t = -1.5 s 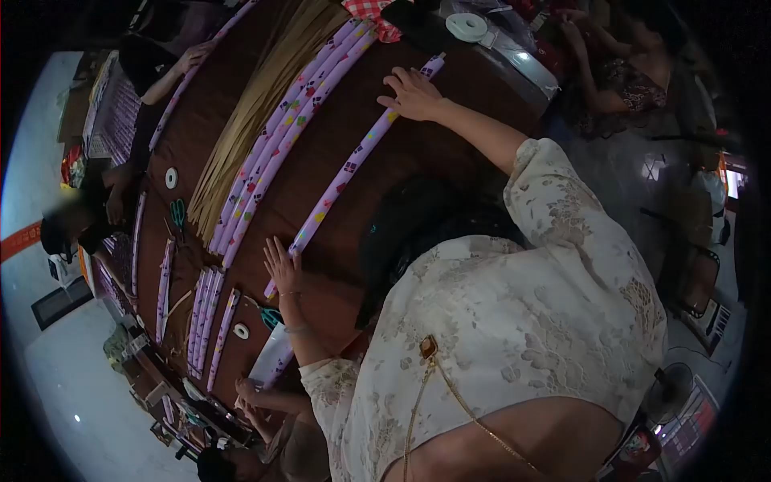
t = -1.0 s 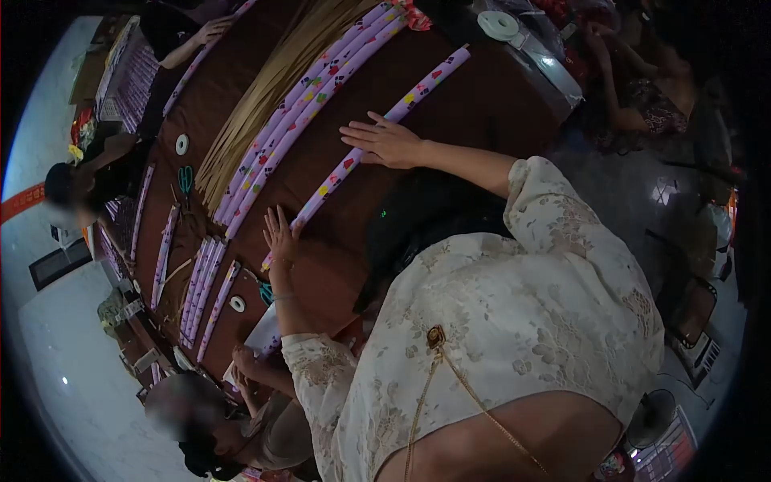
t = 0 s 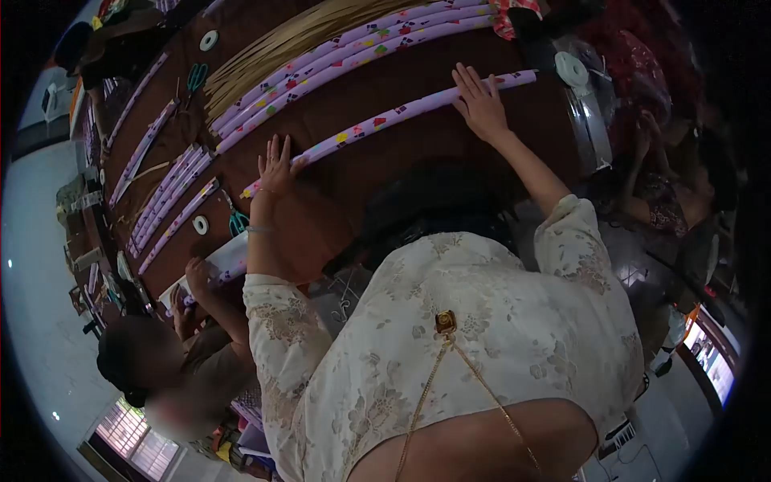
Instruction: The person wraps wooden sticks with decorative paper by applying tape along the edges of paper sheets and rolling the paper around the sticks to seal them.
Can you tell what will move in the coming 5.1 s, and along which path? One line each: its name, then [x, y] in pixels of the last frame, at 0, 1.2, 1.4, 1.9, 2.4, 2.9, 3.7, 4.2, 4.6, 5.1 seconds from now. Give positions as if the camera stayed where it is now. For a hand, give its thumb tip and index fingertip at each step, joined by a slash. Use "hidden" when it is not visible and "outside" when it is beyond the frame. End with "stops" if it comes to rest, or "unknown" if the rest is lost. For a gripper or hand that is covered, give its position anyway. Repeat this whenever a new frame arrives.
purple patterned paper-wrapped stick: [385, 119] [370, 126] [366, 127] [365, 127] [359, 130] [355, 129] [350, 131] [361, 127] [365, 124] [385, 115]
right hand: [455, 99]/[456, 72] [503, 94]/[506, 71] [425, 109]/[415, 82] [334, 162]/[307, 147] [386, 138]/[360, 123] [466, 94]/[435, 85] [465, 93]/[434, 86] [471, 95]/[437, 85] [471, 94]/[436, 84] [352, 151]/[336, 129]

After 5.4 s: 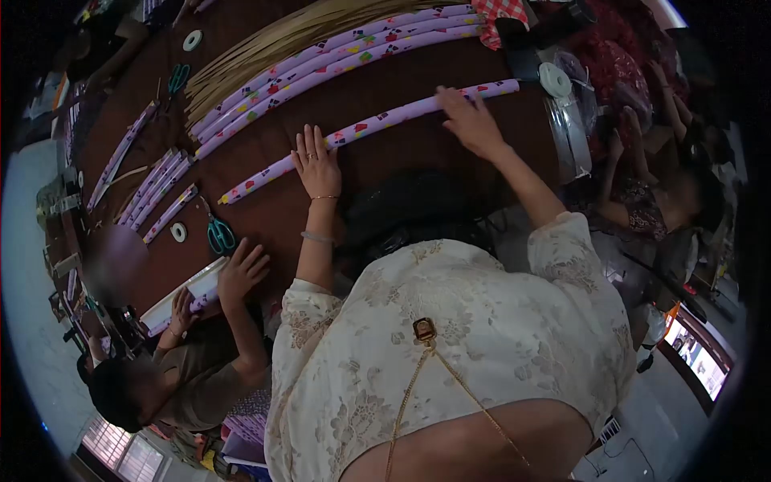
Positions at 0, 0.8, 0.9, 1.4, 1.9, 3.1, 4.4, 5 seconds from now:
purple patterned paper-wrapped stick: [367, 125] [353, 131] [355, 130] [335, 93] [333, 82] [324, 32] stops
curled purple patterned paper sheet: hidden hidden hidden hidden hidden hidden [398, 394] [383, 402]
left hand: [333, 148]/[316, 128] [288, 172]/[261, 157] [237, 203]/[209, 206] [270, 202]/[248, 197] [271, 199]/[248, 195] [334, 295]/[314, 292] [386, 381]/[391, 370] [373, 389]/[372, 382]
right hand: [447, 122]/[440, 97] [404, 123]/[394, 102] [406, 122]/[396, 102] [379, 91]/[371, 74] [377, 73]/[370, 60] [377, 136]/[364, 133] [341, 89]/[328, 60] [338, 84]/[325, 48]

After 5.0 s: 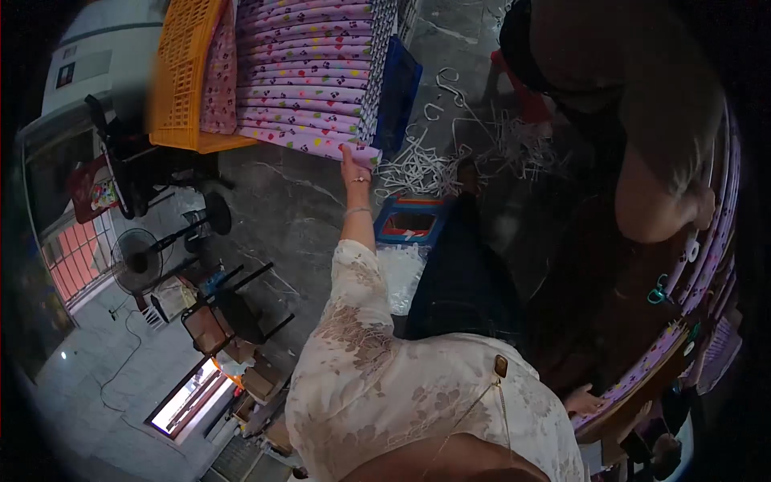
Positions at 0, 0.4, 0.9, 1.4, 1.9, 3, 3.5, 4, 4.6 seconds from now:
curled purple patterned paper sheet: [311, 145] [364, 185] [620, 424] [646, 439] [598, 422] [591, 394] [587, 396] [592, 383] [591, 381]
left hand: [341, 145]/[349, 140] [404, 191]/[412, 161] [581, 430]/[595, 408] [574, 452]/[591, 444] [584, 371]/[591, 388] [591, 385]/[595, 392] [585, 389]/[584, 397] [583, 386]/[587, 390] [587, 379]/[589, 381]
right hand: [595, 383]/[606, 401] [624, 388]/[633, 406] [564, 461]/[600, 475] [604, 441]/[615, 455] [545, 443]/[556, 450] [535, 423]/[548, 418] [538, 419]/[553, 415] [540, 419]/[556, 413] [543, 420]/[549, 422]

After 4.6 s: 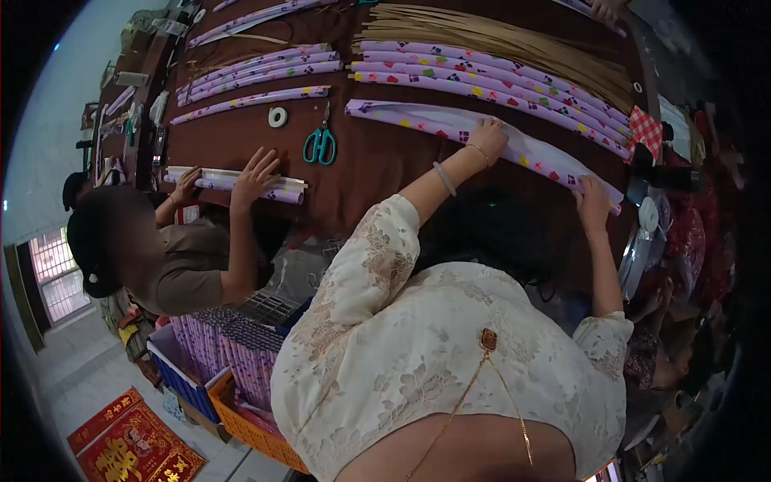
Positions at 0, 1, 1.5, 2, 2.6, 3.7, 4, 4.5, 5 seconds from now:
left hand: [494, 148]/[498, 140] [492, 159]/[491, 144] [490, 159]/[492, 145] [484, 155]/[490, 142] [489, 156]/[492, 147] [486, 160]/[490, 144] [488, 165]/[491, 149] [488, 163]/[482, 146] [427, 145]/[404, 116]

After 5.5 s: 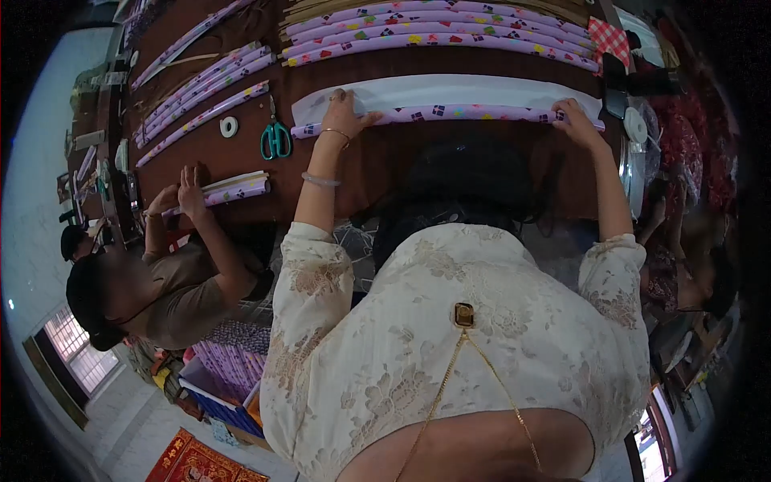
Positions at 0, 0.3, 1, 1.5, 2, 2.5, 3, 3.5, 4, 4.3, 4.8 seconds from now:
curled purple patterned paper sheet: [448, 101] [449, 102] [450, 100] [449, 104] [453, 103] [452, 95] [411, 65] [405, 53] [440, 8] [447, 82] [483, 131]
left hand: [379, 116]/[350, 92] [345, 123]/[326, 107] [339, 123]/[333, 113] [340, 130]/[339, 118] [347, 129]/[344, 113] [329, 130]/[332, 114] [313, 133]/[312, 117] [330, 130]/[324, 117] [313, 139]/[313, 109] [344, 144]/[339, 127] [353, 150]/[357, 139]
right hand: [557, 123]/[556, 109] [557, 123]/[554, 110] [554, 124]/[555, 108] [553, 129]/[552, 115] [551, 118]/[550, 108] [613, 178]/[616, 168] [441, 281]/[442, 281] [437, 268]/[432, 265] [443, 270]/[440, 264] [470, 249]/[467, 249] [501, 236]/[502, 237]

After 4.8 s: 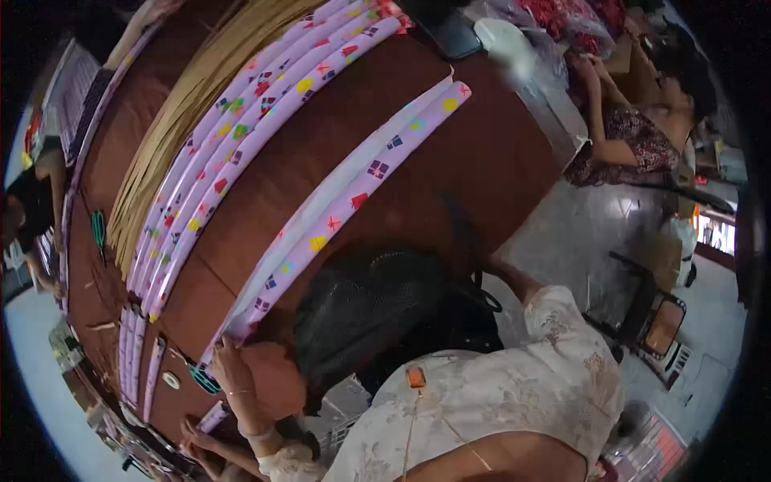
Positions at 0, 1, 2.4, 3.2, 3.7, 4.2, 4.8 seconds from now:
curled purple patterned paper sheet: [337, 199] [294, 172] [269, 269] [301, 272] [306, 269] [310, 265] [308, 254]
left hand: [233, 353]/[228, 338] [214, 319]/[211, 317] [228, 342]/[225, 337] [251, 348]/[239, 347] [249, 352]/[237, 349] [241, 352]/[229, 347] [240, 349]/[230, 343]
right hand: [461, 256]/[463, 252] [434, 326]/[437, 320] [547, 233]/[544, 217] [428, 180]/[420, 152] [424, 173]/[417, 147] [424, 171]/[421, 151] [473, 87]/[472, 78]

